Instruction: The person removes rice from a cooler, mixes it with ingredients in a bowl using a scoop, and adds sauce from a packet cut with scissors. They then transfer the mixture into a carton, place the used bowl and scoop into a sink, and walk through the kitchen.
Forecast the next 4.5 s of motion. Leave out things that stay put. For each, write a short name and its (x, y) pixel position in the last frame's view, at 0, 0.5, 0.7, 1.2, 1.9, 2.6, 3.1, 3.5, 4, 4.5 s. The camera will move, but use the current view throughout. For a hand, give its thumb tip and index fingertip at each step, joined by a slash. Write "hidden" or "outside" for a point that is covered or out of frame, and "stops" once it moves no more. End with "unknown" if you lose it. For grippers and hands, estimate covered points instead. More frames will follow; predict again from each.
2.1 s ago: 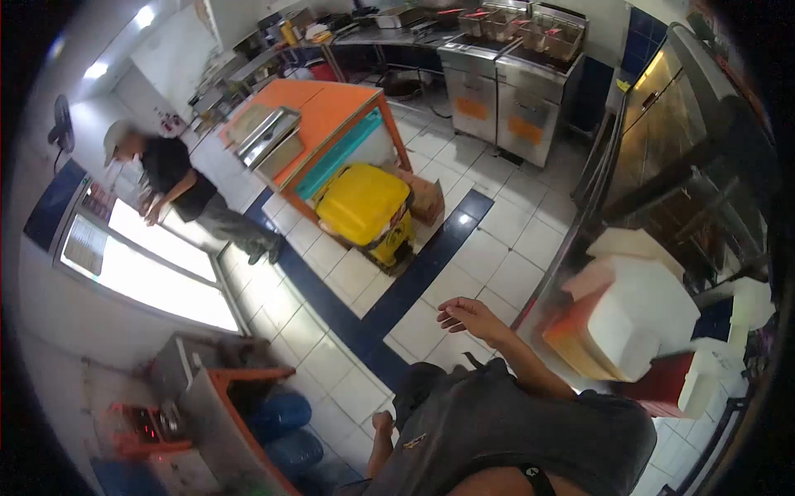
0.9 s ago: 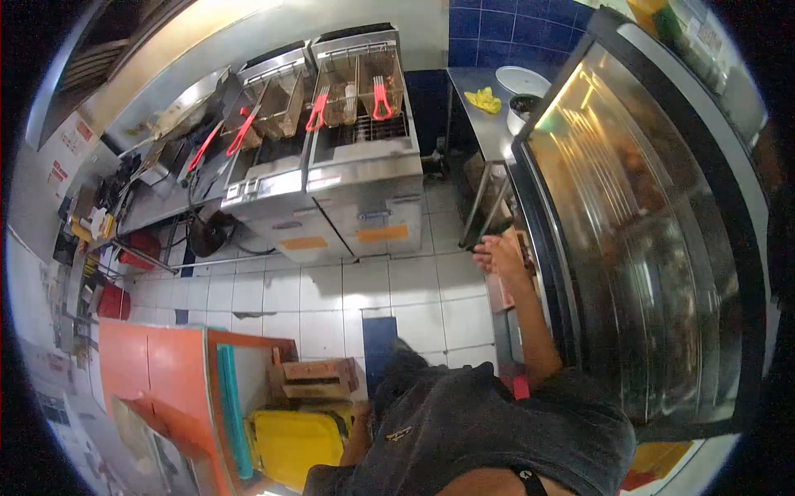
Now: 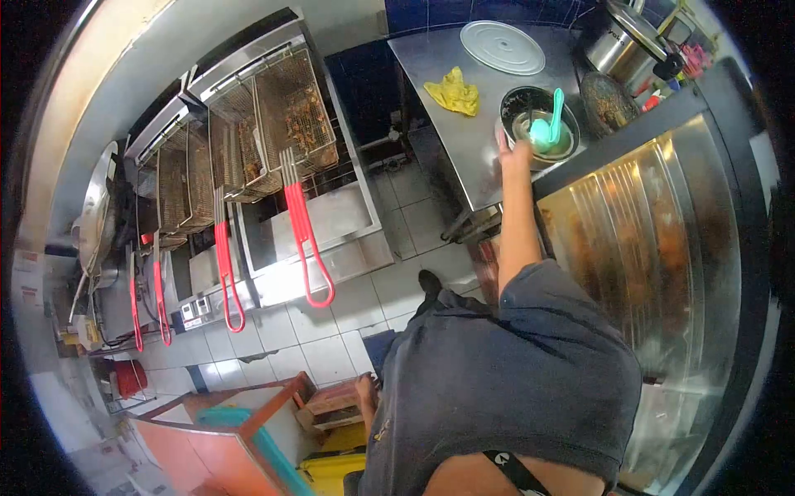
black pot with steel bowl and teal scoop: (539, 124) (491, 43) (411, 26) (94, 370) (138, 427) (127, 396) (114, 396) (111, 411) (117, 434) (115, 439)
used clear sauce packet: hidden hidden (449, 61) (449, 61) (449, 61) (122, 400) (107, 394) (102, 413) (109, 442) (111, 454)
left hand: (367, 368)/(369, 367) (356, 364)/(360, 364) (352, 370)/(355, 369) (328, 390)/(330, 387) (176, 428)/(177, 422) (121, 399)/(121, 399) (108, 396)/(108, 396) (103, 414)/(103, 415) (110, 444)/(110, 444) (111, 456)/(111, 455)
right hand: (521, 131)/(522, 127) (495, 107)/(491, 102) (478, 82)/(471, 80) (106, 365)/(111, 363) (139, 412)/(144, 414) (125, 384)/(130, 385) (111, 387)/(115, 388) (108, 403)/(112, 403) (114, 426)/(117, 427) (113, 434)/(116, 434)

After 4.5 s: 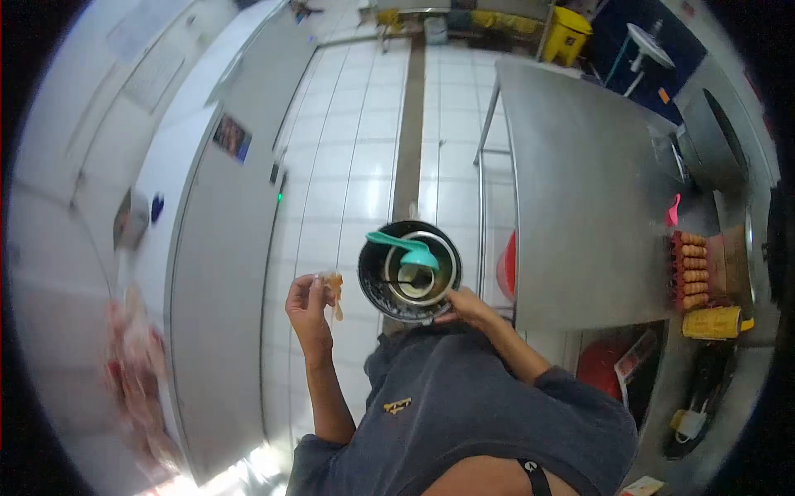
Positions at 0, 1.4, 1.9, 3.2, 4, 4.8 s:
black pot with steel bowl and teal scoop: (410, 270) (516, 43) outside (510, 2) stops
used clear sauce packet: (332, 289) outside outside (498, 2) (506, 5) outside
left hand: (315, 277)/(319, 277) outside outside outside/(497, 0) (504, 3)/(505, 4) outside
right hand: (439, 286)/(434, 293) (516, 28)/(512, 30) outside outside outside outside

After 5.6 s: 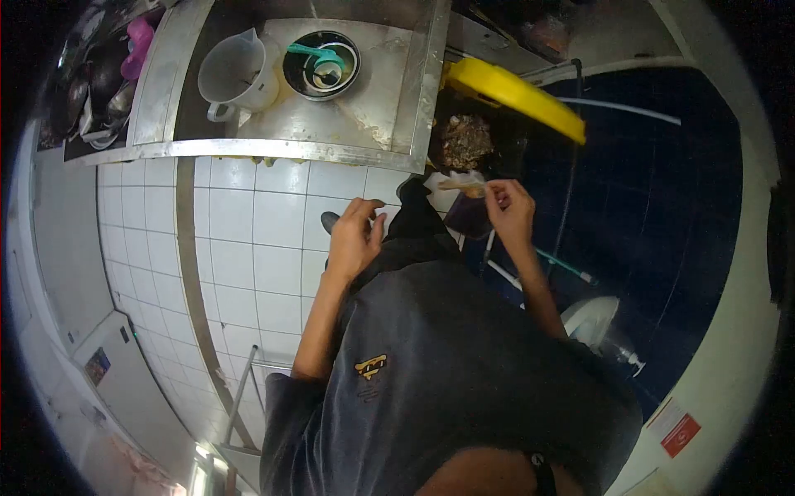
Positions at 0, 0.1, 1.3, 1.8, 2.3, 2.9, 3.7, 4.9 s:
used clear sauce packet: (457, 185) (488, 170) hidden hidden hidden hidden hidden hidden
left hand: (382, 215)/(383, 204) (366, 213)/(365, 203) unknown
right hand: (486, 187)/(488, 183) (509, 165)/(511, 159) unknown

